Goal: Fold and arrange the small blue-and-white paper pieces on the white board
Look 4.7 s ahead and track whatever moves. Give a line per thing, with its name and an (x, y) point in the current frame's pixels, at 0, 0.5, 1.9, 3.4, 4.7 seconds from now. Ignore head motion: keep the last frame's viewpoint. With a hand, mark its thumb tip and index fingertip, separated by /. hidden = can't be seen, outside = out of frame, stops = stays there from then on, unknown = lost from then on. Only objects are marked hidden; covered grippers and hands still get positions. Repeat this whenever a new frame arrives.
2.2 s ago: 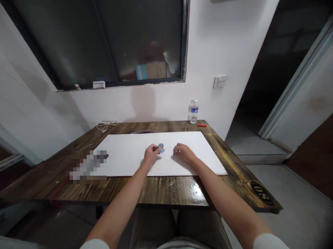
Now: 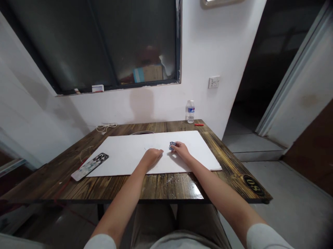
left hand: (160, 154)/(162, 153) (162, 150)/(165, 149) (161, 152)/(162, 152) (163, 146)/(163, 149) (161, 153)/(162, 152)

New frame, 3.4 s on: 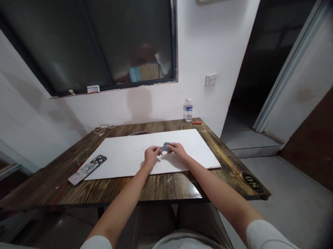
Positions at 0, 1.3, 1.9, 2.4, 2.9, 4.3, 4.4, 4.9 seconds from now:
left hand: (161, 146)/(161, 149) (159, 153)/(161, 152) (159, 155)/(159, 158) (157, 153)/(159, 153) (160, 150)/(160, 150) (150, 151)/(149, 149) (151, 152)/(149, 149) (152, 151)/(155, 147)

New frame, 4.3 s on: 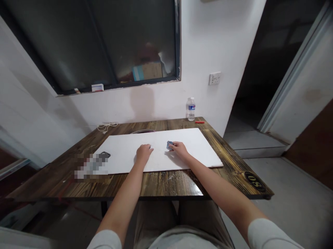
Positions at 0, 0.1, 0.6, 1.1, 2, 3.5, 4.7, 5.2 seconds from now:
left hand: (152, 149)/(151, 147) (153, 150)/(152, 147) (155, 149)/(157, 145) (157, 149)/(159, 148) (165, 149)/(162, 146) (159, 152)/(160, 151) (160, 150)/(162, 148) (164, 151)/(161, 144)

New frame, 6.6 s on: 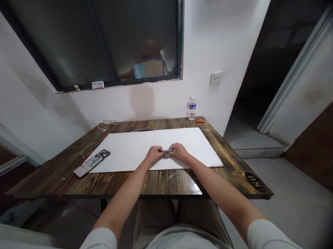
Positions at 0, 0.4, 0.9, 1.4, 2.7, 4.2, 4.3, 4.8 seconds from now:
stack of blue-and-white paper pieces: (166, 152) (165, 146) (165, 148) (165, 146) (166, 144) (166, 145) (165, 145) (161, 142)
left hand: (166, 154)/(164, 154) (167, 148)/(163, 149) (167, 151)/(167, 147) (167, 148)/(166, 143) (166, 148)/(168, 141) (166, 149)/(167, 144) (166, 148)/(167, 144) (163, 143)/(164, 141)
right hand: (167, 155)/(169, 154) (166, 148)/(166, 145) (166, 149)/(169, 149) (166, 145)/(169, 146) (165, 145)/(171, 148) (166, 144)/(170, 148) (166, 144)/(170, 148) (167, 142)/(163, 144)

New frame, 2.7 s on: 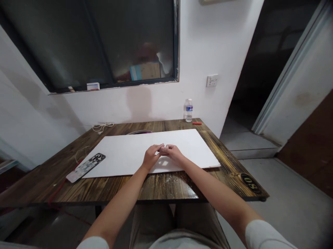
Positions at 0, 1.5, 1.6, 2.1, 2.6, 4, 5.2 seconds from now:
right hand: (162, 148)/(168, 152) (163, 148)/(168, 151) (163, 148)/(167, 151) (164, 146)/(160, 147) (161, 151)/(161, 148) (164, 148)/(165, 150) (165, 149)/(166, 149)

